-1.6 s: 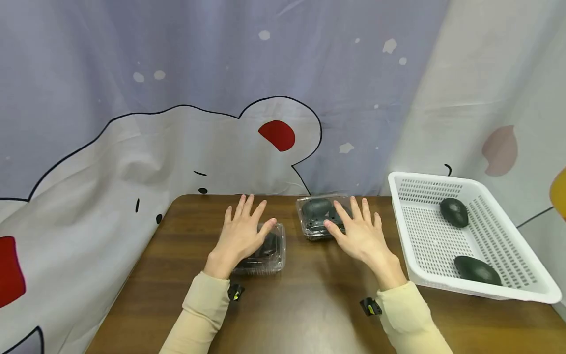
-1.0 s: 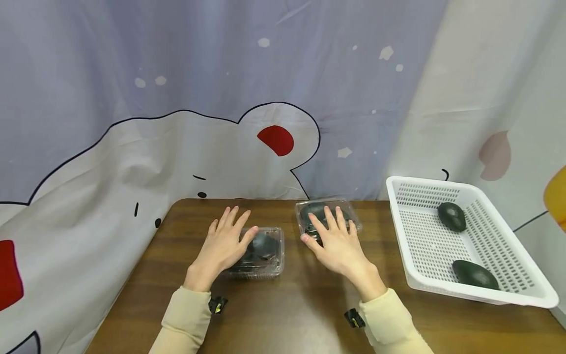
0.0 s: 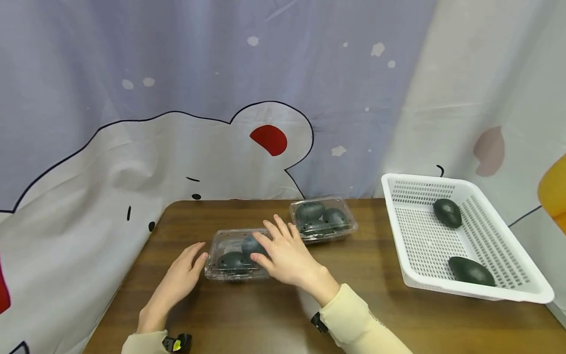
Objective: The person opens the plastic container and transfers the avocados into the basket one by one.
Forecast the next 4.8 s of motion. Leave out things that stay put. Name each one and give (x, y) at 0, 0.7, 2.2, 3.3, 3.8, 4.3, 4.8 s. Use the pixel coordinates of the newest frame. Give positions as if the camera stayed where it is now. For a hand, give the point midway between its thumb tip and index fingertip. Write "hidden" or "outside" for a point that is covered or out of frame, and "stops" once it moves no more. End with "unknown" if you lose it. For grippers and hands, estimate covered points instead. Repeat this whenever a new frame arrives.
left hand: (207, 246) (206, 261) unknown
right hand: (252, 244) (217, 268) (209, 277) (205, 267) (238, 274) (253, 264) (255, 244)

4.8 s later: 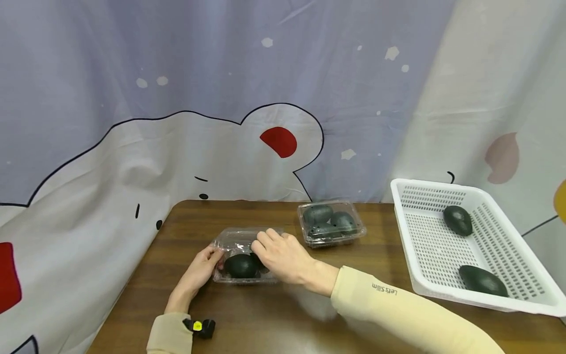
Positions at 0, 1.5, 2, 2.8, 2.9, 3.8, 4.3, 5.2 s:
right hand: (263, 245) (270, 188) (272, 196) (271, 203) (270, 204) (259, 243) (259, 252) (256, 253)

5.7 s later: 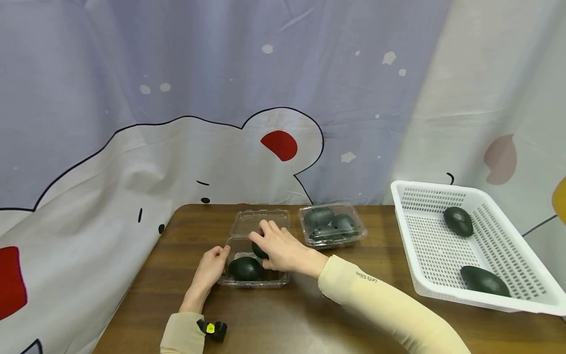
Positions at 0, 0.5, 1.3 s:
dark green avocado: (263, 248) (275, 231) (340, 187)
right hand: (257, 249) (272, 231) (333, 191)

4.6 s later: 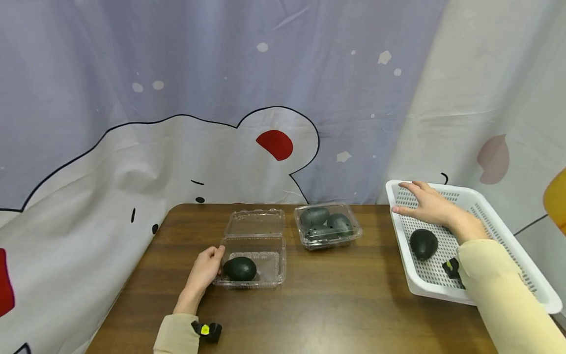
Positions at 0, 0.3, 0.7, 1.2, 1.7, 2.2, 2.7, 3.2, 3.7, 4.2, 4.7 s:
dark green avocado: (240, 268) (240, 268) (240, 268) (240, 268) (240, 268) (239, 268) (237, 267) (237, 267) (238, 266) (242, 260) (253, 247)
right hand: (394, 196) (379, 189) (337, 203) (291, 223) (259, 241) (241, 256) (236, 264) (238, 264) (238, 263) (241, 258) (251, 247)

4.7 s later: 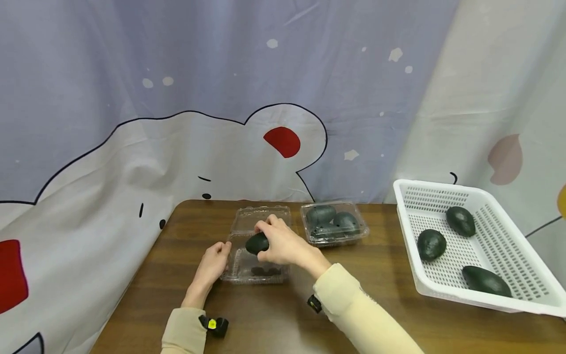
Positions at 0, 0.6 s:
dark green avocado: (259, 244) (290, 239)
right hand: (257, 244) (290, 240)

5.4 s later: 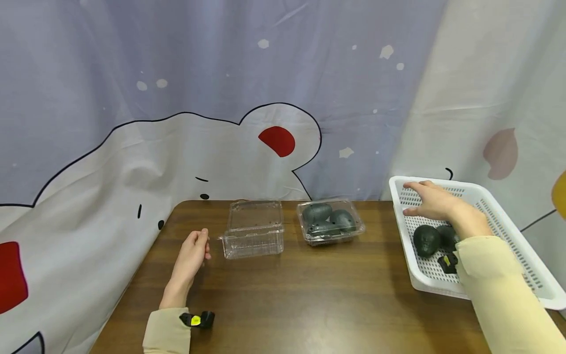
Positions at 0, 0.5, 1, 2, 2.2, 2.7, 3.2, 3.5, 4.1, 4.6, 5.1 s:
left hand: (210, 233) (232, 216) (289, 217) (299, 217) (297, 219) (302, 230) (303, 232) (305, 233) (306, 230) (301, 232) (297, 223)

